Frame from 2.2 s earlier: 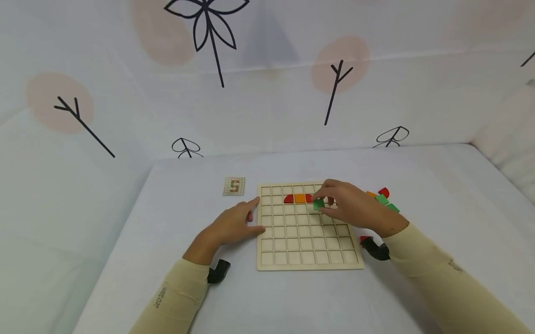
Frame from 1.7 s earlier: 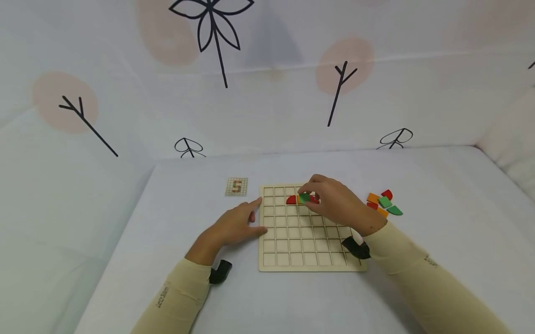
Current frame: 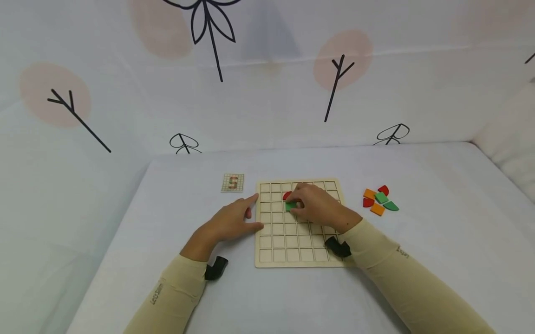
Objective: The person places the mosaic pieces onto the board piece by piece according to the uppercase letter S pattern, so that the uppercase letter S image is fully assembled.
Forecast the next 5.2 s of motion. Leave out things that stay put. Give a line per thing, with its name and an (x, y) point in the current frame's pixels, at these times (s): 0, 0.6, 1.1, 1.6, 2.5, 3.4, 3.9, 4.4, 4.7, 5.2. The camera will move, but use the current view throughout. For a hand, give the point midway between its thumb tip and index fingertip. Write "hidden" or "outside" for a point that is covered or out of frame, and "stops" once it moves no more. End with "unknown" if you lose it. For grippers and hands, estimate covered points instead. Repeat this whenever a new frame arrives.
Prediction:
right hand: (295, 209) (296, 208) (296, 207) (295, 207) (294, 208) (295, 204) (321, 188) (356, 191) (370, 190) (387, 189)

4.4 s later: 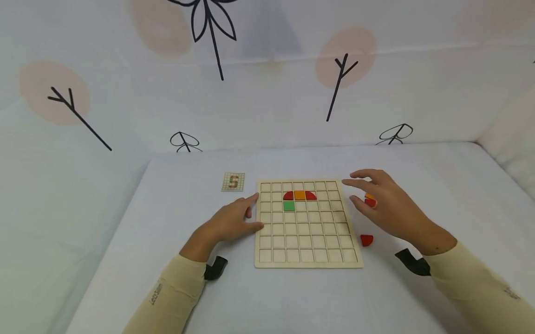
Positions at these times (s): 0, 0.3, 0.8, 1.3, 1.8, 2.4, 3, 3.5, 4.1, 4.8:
green quarter-circle tile: (393, 207) (393, 207) (393, 207) (393, 207) (391, 206) (393, 207) (385, 203) (352, 198) (315, 185) (294, 193)
right hand: (357, 192) (372, 191) (389, 191) (400, 206) (401, 211) (403, 211) (394, 209) (361, 201) (319, 188) (299, 195)

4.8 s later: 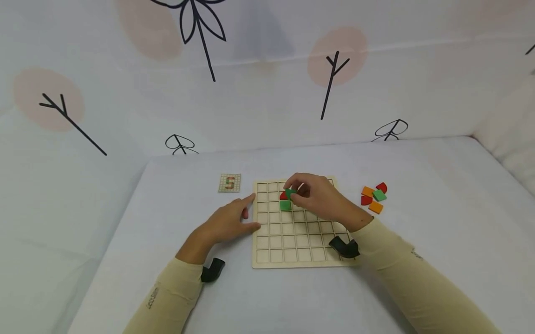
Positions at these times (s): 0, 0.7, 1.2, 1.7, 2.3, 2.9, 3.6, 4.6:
green quarter-circle tile: (289, 192) (286, 212) stops
right hand: (295, 194) (292, 210) (292, 214) (291, 216) (292, 217) (293, 218) (293, 219) (357, 178)

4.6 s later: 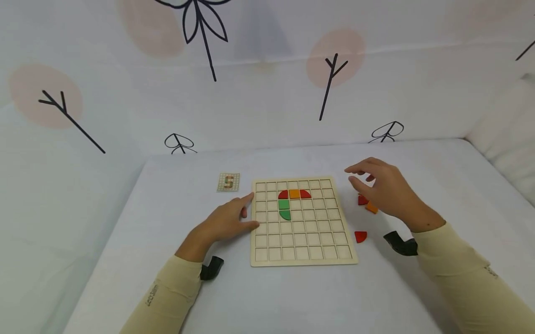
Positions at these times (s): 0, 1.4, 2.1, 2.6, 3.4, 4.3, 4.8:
orange square tile: hidden (364, 191) (364, 191) (365, 188) (328, 181) (300, 206) (300, 213)
right hand: (355, 178) (368, 195) (371, 196) (368, 193) (335, 181) (306, 208) (305, 215)

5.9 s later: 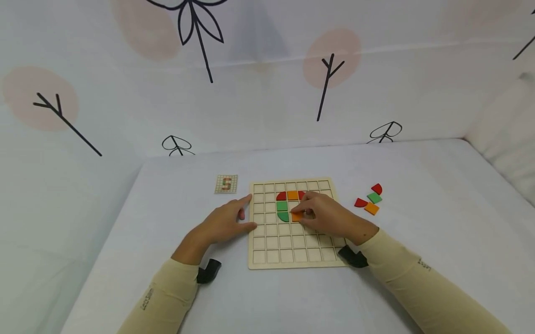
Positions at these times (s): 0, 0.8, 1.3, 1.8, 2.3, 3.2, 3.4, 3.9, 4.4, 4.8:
right hand: (303, 219) (303, 219) (303, 219) (303, 219) (303, 219) (303, 219) (303, 219) (304, 220) (325, 217) (353, 206)

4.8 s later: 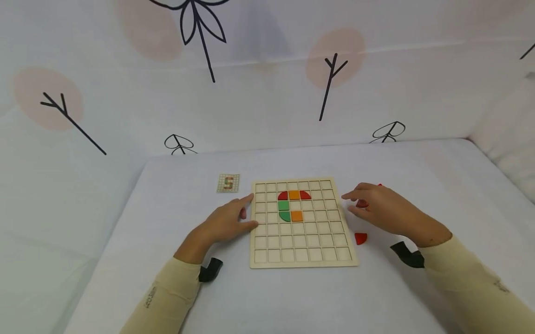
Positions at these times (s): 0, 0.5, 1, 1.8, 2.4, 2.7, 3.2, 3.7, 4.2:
red quarter-circle tile: (362, 203) (362, 203) (362, 202) (362, 201) (356, 199) (345, 197) (318, 198) (310, 209) (310, 214)
right hand: (354, 206) (367, 200) (367, 207) (366, 208) (360, 205) (349, 202) (323, 204) (315, 216) (316, 221)

